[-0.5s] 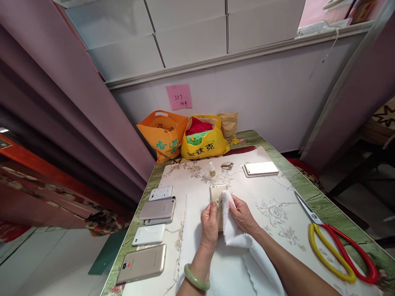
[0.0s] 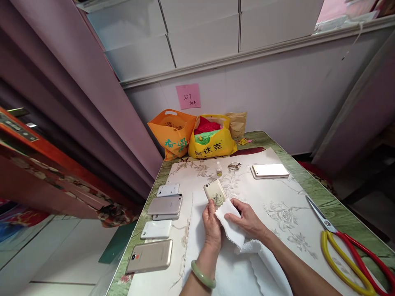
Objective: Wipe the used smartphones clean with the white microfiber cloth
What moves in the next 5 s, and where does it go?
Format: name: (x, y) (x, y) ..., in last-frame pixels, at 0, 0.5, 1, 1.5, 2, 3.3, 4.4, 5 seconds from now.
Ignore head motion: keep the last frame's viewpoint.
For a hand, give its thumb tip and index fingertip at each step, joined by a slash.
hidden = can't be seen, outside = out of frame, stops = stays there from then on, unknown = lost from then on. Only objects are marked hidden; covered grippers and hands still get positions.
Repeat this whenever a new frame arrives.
gold smartphone with ring holder: (218, 200) (220, 201) (226, 205) (217, 200) (227, 200) (228, 214) (233, 206) (230, 218)
white microfiber cloth: (248, 251) (249, 250) (253, 249) (248, 252) (262, 248) (254, 248) (261, 243) (256, 244)
left hand: (212, 201)/(219, 202) (216, 201)/(222, 205) (223, 202)/(227, 213) (211, 201)/(218, 202) (206, 200)/(217, 204) (221, 203)/(222, 203) (227, 205)/(229, 203) (227, 204)/(231, 207)
right hand: (226, 215)/(229, 213) (231, 206)/(230, 210) (235, 201)/(230, 201) (227, 211)/(229, 214) (244, 193)/(239, 196) (234, 200)/(237, 189) (243, 197)/(241, 196) (235, 197)/(230, 199)

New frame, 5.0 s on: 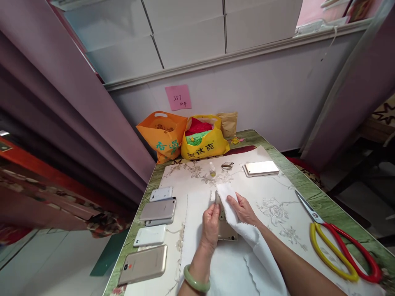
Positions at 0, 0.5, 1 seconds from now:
gold smartphone with ring holder: (224, 219) (207, 204) (225, 218)
white microfiber cloth: (250, 243) (243, 248) (253, 247)
left hand: (220, 205)/(225, 207) (199, 204)/(206, 203) (222, 207)/(225, 210)
right hand: (228, 198)/(224, 199) (220, 212)/(218, 209) (233, 197)/(227, 202)

